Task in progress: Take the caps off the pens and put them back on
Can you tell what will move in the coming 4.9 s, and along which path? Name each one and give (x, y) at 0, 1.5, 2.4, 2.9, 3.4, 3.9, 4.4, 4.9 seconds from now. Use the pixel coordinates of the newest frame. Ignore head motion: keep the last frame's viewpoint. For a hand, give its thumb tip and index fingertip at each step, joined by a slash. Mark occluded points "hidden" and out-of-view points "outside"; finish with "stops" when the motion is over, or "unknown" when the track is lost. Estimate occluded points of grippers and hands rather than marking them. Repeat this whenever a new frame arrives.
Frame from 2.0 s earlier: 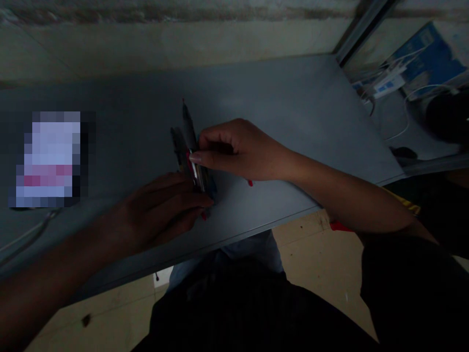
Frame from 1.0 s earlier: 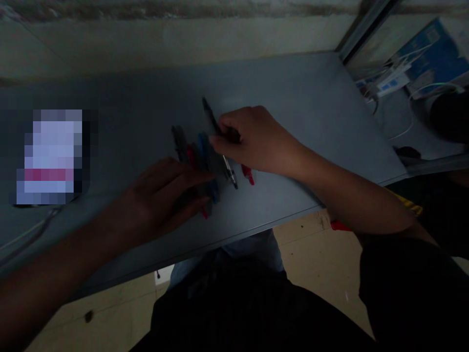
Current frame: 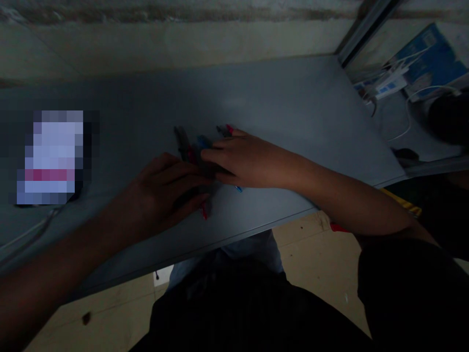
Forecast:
blue retractable pen: (218, 164) (136, 176) (202, 181) (204, 166) (200, 173) (188, 154) (187, 150) (186, 151)
left hand: (204, 193)/(212, 186) (168, 179)/(194, 170) (199, 206)/(196, 171) (181, 186)/(193, 177) (175, 177)/(180, 191) (171, 162)/(183, 173) (164, 157)/(174, 171) (176, 165)/(179, 171)
right hand: (215, 169)/(206, 166) (176, 201)/(200, 208) (174, 204)/(193, 201) (188, 149)/(206, 182) (191, 192)/(217, 176) (193, 148)/(206, 154) (198, 146)/(197, 143) (201, 128)/(189, 130)

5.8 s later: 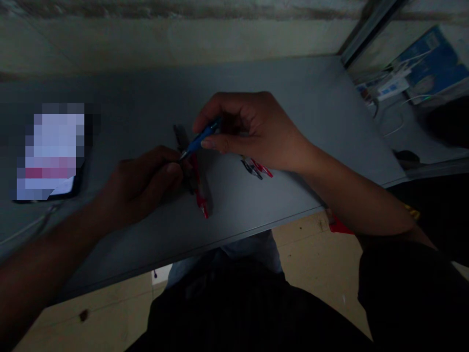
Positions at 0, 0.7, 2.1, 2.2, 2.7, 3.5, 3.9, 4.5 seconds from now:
blue retractable pen: (188, 152) (185, 149) (183, 157) (196, 151) (199, 166) (196, 165) stops
left hand: (176, 167)/(185, 172) (173, 162)/(182, 162) (178, 171)/(181, 150) (194, 195)/(202, 167) (201, 222)/(207, 211) (203, 223)/(207, 210) (199, 220)/(207, 212) (199, 219)/(205, 212)
right hand: (198, 134)/(194, 136) (192, 135)/(209, 124) (187, 131)/(224, 148) (186, 127)/(222, 137) (184, 131)/(224, 151) (180, 152)/(217, 158) (188, 152)/(214, 161) (189, 159)/(215, 162)

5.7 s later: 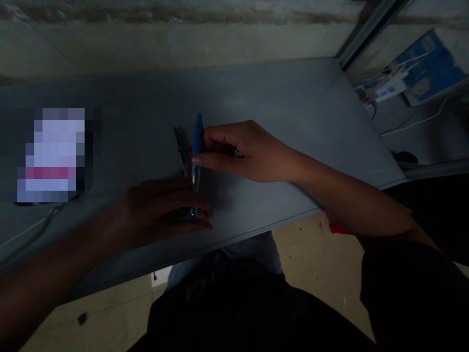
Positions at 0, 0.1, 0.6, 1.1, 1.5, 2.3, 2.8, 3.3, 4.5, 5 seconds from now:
black retractable pen: (255, 176) (255, 176) (255, 176) (255, 176) (255, 176) (255, 176) hidden hidden (242, 158) (242, 161)
blue retractable pen: (196, 167) (196, 167) (197, 168) (197, 167) (196, 167) (224, 150) (224, 151) (225, 149) (233, 156) (227, 160)
black retractable pen: (184, 160) (184, 160) (184, 160) (184, 160) (184, 160) (184, 160) (184, 160) (191, 154) (191, 154) (186, 156)
left hand: (203, 224)/(207, 211) (202, 223)/(206, 210) (202, 224)/(207, 210) (201, 218)/(206, 213) (201, 218)/(205, 212) (203, 193)/(209, 179) (204, 192)/(206, 181) (204, 191)/(204, 185) (195, 188)/(206, 187) (203, 185)/(195, 179)
right hand: (190, 159)/(213, 164) (190, 159)/(214, 164) (189, 162)/(211, 166) (189, 164)/(211, 168) (190, 167)/(210, 168) (211, 147)/(226, 153) (226, 151)/(219, 145) (228, 148)/(217, 140) (228, 153)/(226, 141) (224, 153)/(226, 135)

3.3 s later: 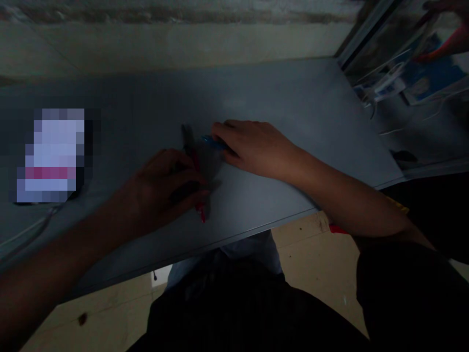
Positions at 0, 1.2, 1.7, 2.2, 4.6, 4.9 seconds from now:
black retractable pen: hidden (241, 157) (241, 161) hidden (247, 168) (247, 168)
blue retractable pen: (224, 149) (232, 156) (226, 160) (231, 164) stops
red retractable pen: (199, 185) (197, 184) (191, 184) (193, 184) (192, 156) (190, 151)
black retractable pen: (189, 154) (189, 153) (185, 156) (189, 171) stops
left hand: (203, 191)/(203, 185) (194, 187)/(205, 187) (202, 184)/(194, 179) (189, 197)/(189, 191) unknown
right hand: (227, 148)/(216, 140) (227, 153)/(225, 140) (223, 152)/(225, 135) (169, 179)/(211, 173) (196, 146)/(201, 144) (197, 137)/(204, 139)

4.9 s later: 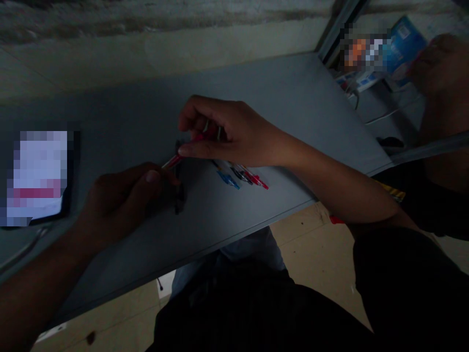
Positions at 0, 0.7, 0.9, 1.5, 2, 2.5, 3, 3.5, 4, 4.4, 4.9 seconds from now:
red retractable pen: (176, 158) (174, 154) (175, 156) (175, 161) (174, 157) (175, 166) (172, 162) (171, 166) (171, 167) (185, 161) (186, 172)
left hand: (155, 174)/(173, 185) (160, 174)/(175, 179) (167, 175)/(176, 178) (171, 178)/(179, 181) (168, 174)/(178, 179) (169, 178)/(181, 182) (165, 175)/(177, 179) (156, 179)/(171, 166) unknown
right hand: (181, 144)/(190, 145) (183, 143)/(186, 135) (180, 144)/(189, 130) (169, 155)/(187, 144) (185, 143)/(186, 129) (176, 135)/(207, 151) (173, 132)/(202, 149) (183, 139)/(207, 153) (178, 153)/(211, 165) (167, 134)/(192, 152) (163, 160)/(194, 166)

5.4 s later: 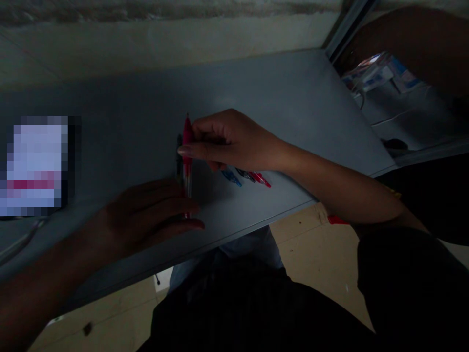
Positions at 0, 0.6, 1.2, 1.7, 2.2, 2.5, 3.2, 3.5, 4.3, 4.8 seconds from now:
red retractable pen: (187, 167) (186, 166) (185, 165) (185, 163) (184, 164) (186, 165) (203, 142) (218, 157) (219, 173) (201, 182)
black retractable pen: (180, 170) (180, 170) (180, 170) (180, 170) (180, 170) (180, 170) (180, 170) (180, 170) (178, 162) (176, 154)
left hand: (191, 221)/(199, 214) (195, 222)/(196, 212) (195, 221)/(195, 210) (195, 220)/(195, 213) (194, 221)/(194, 212) (193, 222)/(201, 210) (198, 194)/(204, 179) (192, 187)/(197, 176) (179, 180)/(180, 163) (172, 188)/(170, 180)
right hand: (173, 152)/(194, 162) (173, 154)/(194, 163) (171, 151)/(194, 160) (173, 153)/(190, 163) (174, 155)/(192, 162) (173, 157)/(191, 164) (189, 143)/(198, 137) (206, 149)/(198, 141) (198, 167)/(196, 156) (165, 169)/(184, 159)

